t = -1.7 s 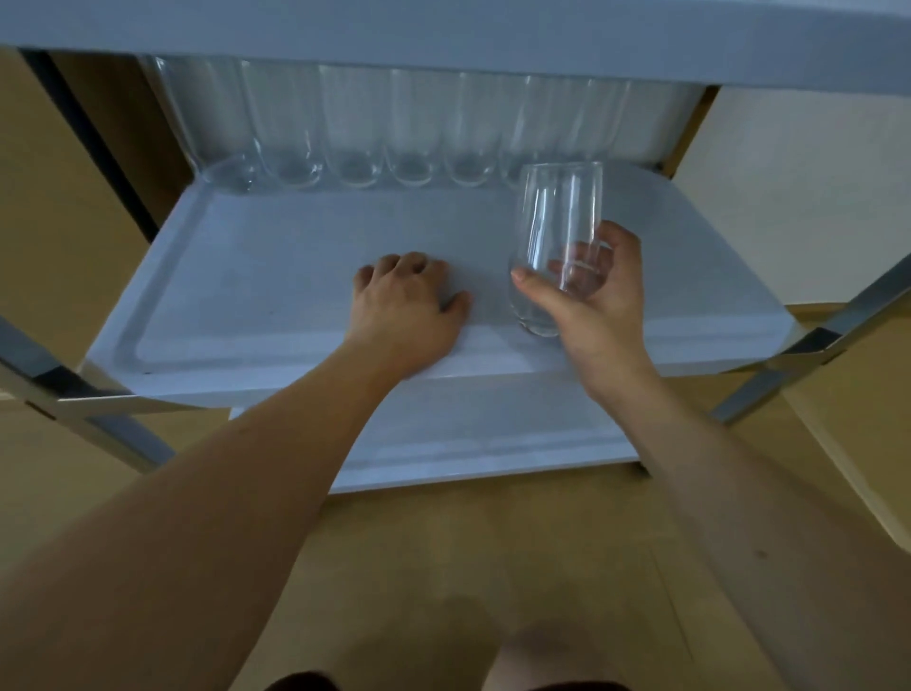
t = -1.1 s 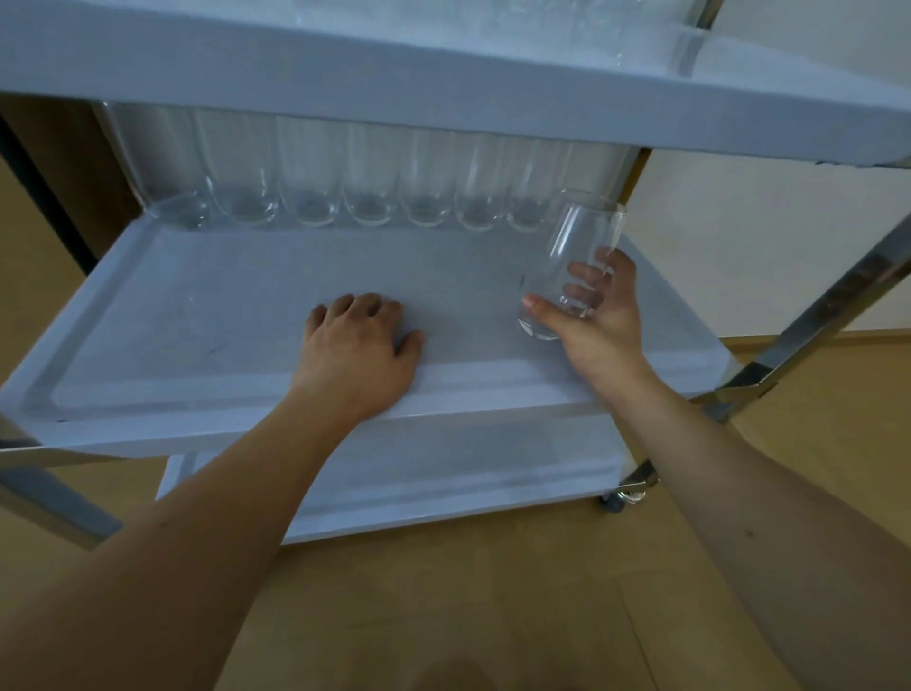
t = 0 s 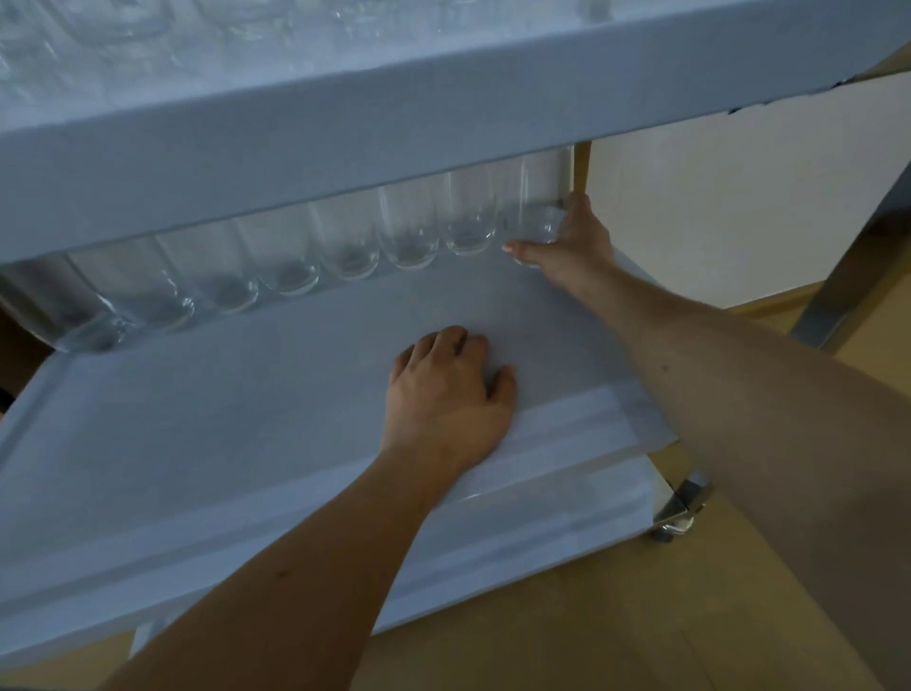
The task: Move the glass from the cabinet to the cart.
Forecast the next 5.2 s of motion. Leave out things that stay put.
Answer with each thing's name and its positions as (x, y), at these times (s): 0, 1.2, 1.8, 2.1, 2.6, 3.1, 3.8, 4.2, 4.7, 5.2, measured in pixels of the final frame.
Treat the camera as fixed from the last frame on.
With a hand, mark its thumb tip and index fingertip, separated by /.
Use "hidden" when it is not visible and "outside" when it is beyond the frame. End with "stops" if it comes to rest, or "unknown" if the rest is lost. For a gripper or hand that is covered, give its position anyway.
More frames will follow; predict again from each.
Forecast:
left hand: (503, 367)/(478, 354) (504, 364)/(479, 362) (518, 362)/(486, 344) (624, 467)/(563, 396) unknown
right hand: (503, 243)/(557, 205) (535, 263)/(573, 219) (574, 417)/(617, 355) (717, 517)/(765, 397) unknown

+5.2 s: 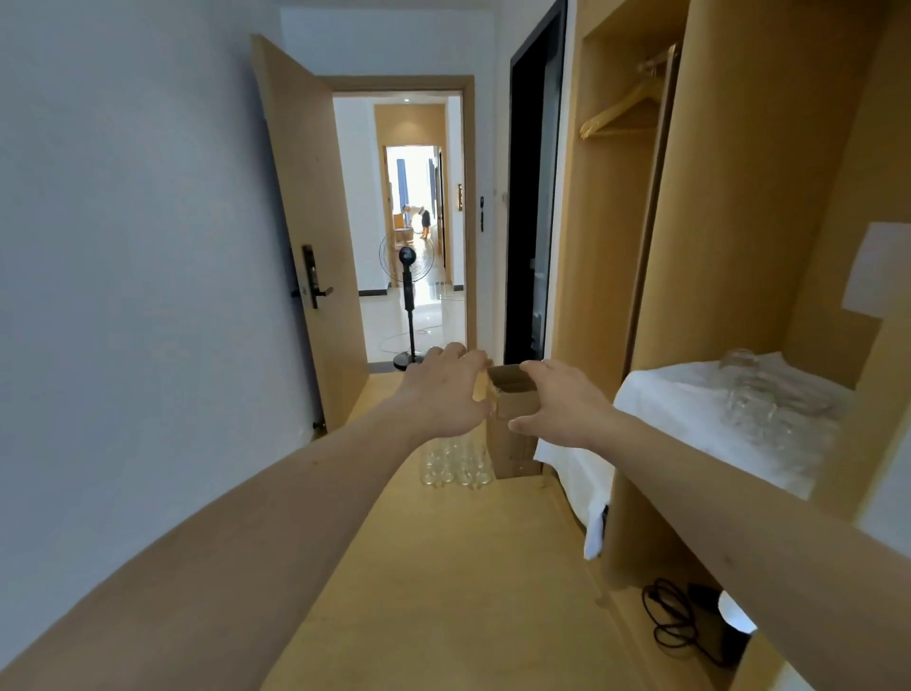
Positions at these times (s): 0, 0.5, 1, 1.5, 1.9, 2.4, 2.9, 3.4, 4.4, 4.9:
tall clear glass: (736, 372) (736, 372) (736, 372) (736, 372) (736, 372) (736, 372) (732, 380) (715, 380) (692, 327) (688, 346)
dimpled glass mug with handle: (750, 405) (750, 405) (750, 405) (750, 405) (750, 405) (750, 405) (743, 409) (741, 414) (718, 350) (689, 388)
left hand: (491, 400)/(483, 355) (536, 349)/(530, 318) (602, 334)/(610, 307) (623, 327)/(640, 305) (646, 336)/(663, 318) (706, 356)/(729, 336) (725, 380)/(758, 363) (713, 383)/(740, 366) (682, 318)/(703, 328) (668, 329)/(724, 352)
right hand: (503, 424)/(517, 365) (543, 374)/(556, 337) (609, 355)/(634, 328) (644, 363)/(682, 342) (674, 368)/(714, 352) (712, 375)/(746, 367) (727, 403)/(752, 386) (732, 409)/(750, 387) (688, 317)/(723, 355) (656, 356)/(703, 377)

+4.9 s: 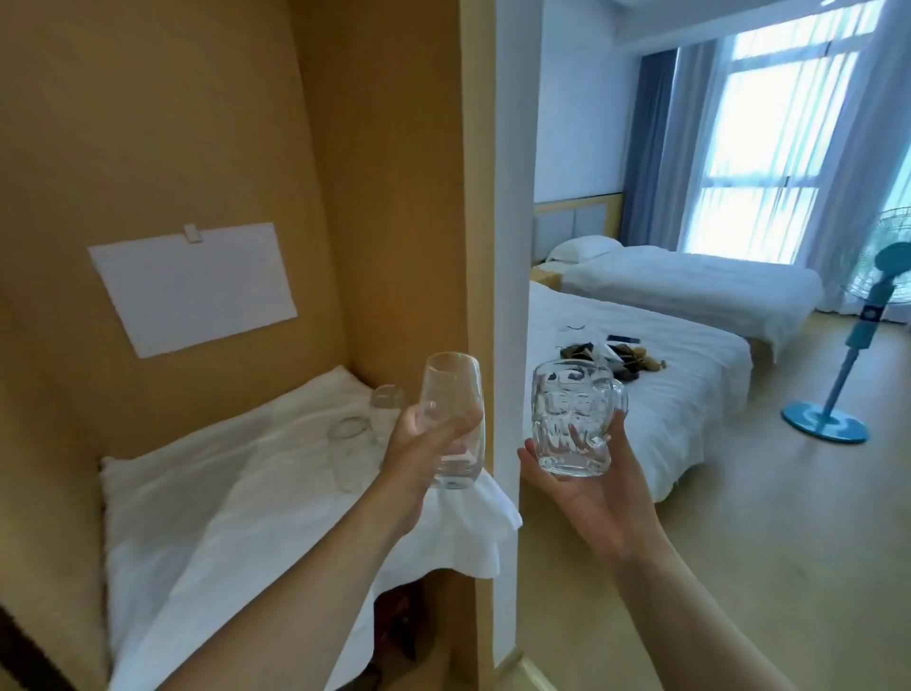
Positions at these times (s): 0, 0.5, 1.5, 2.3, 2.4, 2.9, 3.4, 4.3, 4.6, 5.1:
tall clear glass: (453, 420) (700, 415) outside outside outside outside outside outside outside outside
dimpled glass mug with handle: (574, 417) (801, 450) outside outside outside outside outside outside outside outside
left hand: (481, 411)/(445, 397) (747, 410)/(682, 391) outside outside outside outside outside outside outside outside
right hand: (604, 409)/(553, 402) (846, 440)/(772, 433) outside outside outside outside outside outside outside outside

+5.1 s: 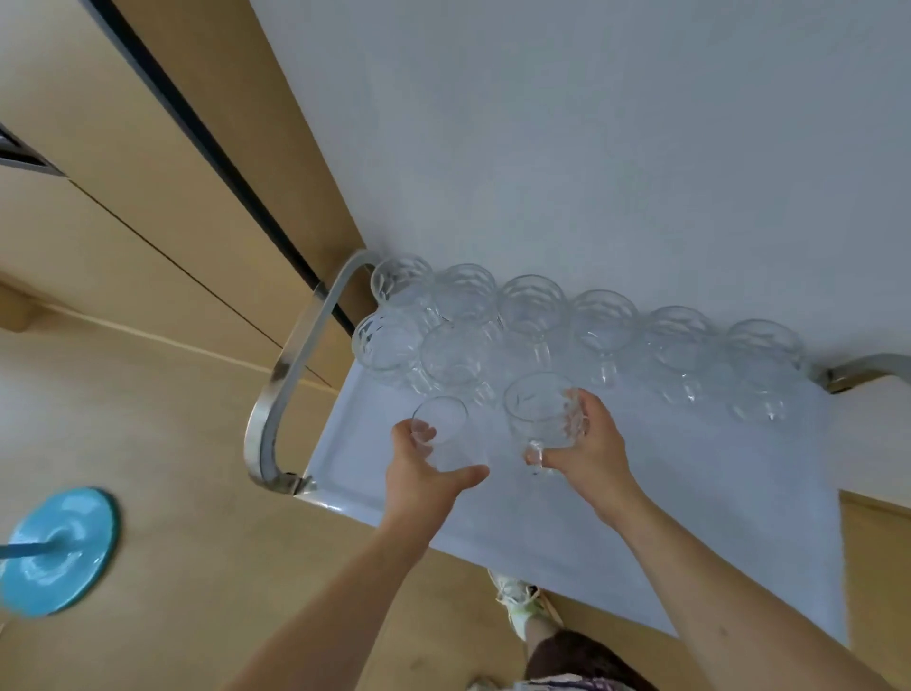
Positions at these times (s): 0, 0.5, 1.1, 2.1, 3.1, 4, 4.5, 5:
tall clear glass: (444, 439) (445, 419) (447, 413) (458, 409) (420, 502) (430, 690) (503, 650) (533, 568)
dimpled glass mug with handle: (542, 417) (533, 403) (514, 397) (525, 377) (519, 371) stops
left hand: (487, 467)/(432, 428) (480, 451)/(429, 412) (481, 448)/(433, 402) (490, 447)/(443, 399) (457, 537)/(415, 473) outside/(420, 631) (522, 663)/(492, 610) (551, 567)/(522, 525)
right hand: (521, 462)/(555, 392) (520, 450)/(549, 380) (518, 437)/(538, 380) (528, 416)/(549, 372) (538, 535)/(574, 496) outside/(573, 656) (548, 655)/(580, 609) (558, 564)/(581, 534)

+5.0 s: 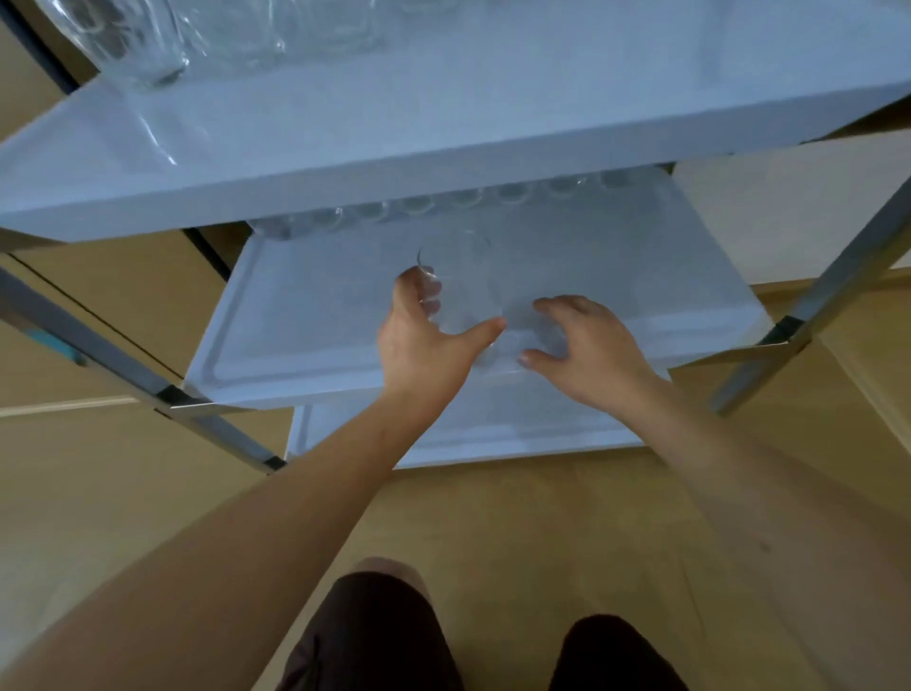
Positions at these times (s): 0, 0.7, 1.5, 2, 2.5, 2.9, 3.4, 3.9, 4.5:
tall clear glass: (461, 292) (478, 287) (359, 273) (270, 240) (239, 217) (237, 218) (235, 232) hidden hidden
left hand: (501, 319)/(435, 279) (512, 309)/(439, 255) (290, 330)/(286, 334) (288, 325)/(276, 320) (289, 323)/(275, 316) (288, 323)/(276, 315) (284, 324)/(275, 322) (295, 381)/(277, 364) unknown
right hand: (521, 355)/(538, 304) (515, 352)/(534, 305) (354, 321)/(384, 253) (265, 281)/(296, 225) (238, 264)/(275, 224) (240, 271)/(275, 225) (297, 300)/(314, 256) (362, 385)/(383, 337) outside

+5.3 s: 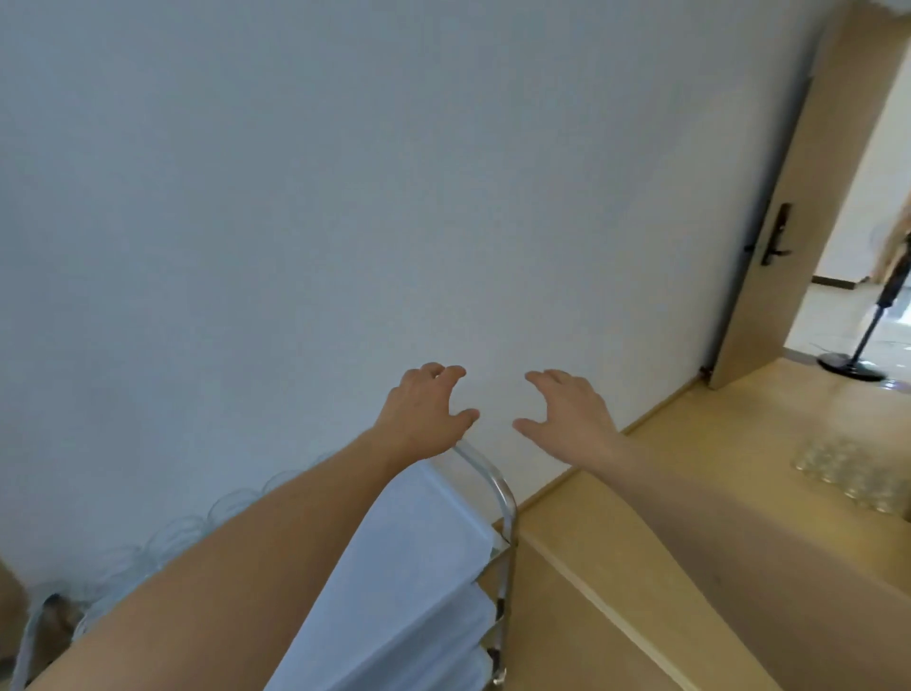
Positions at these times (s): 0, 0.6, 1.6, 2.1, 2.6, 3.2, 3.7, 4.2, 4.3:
left hand: (475, 407)/(459, 367) (736, 398)/(724, 357) outside outside outside outside outside outside outside
right hand: (514, 417)/(531, 370) (762, 430)/(791, 390) outside outside outside outside outside outside outside

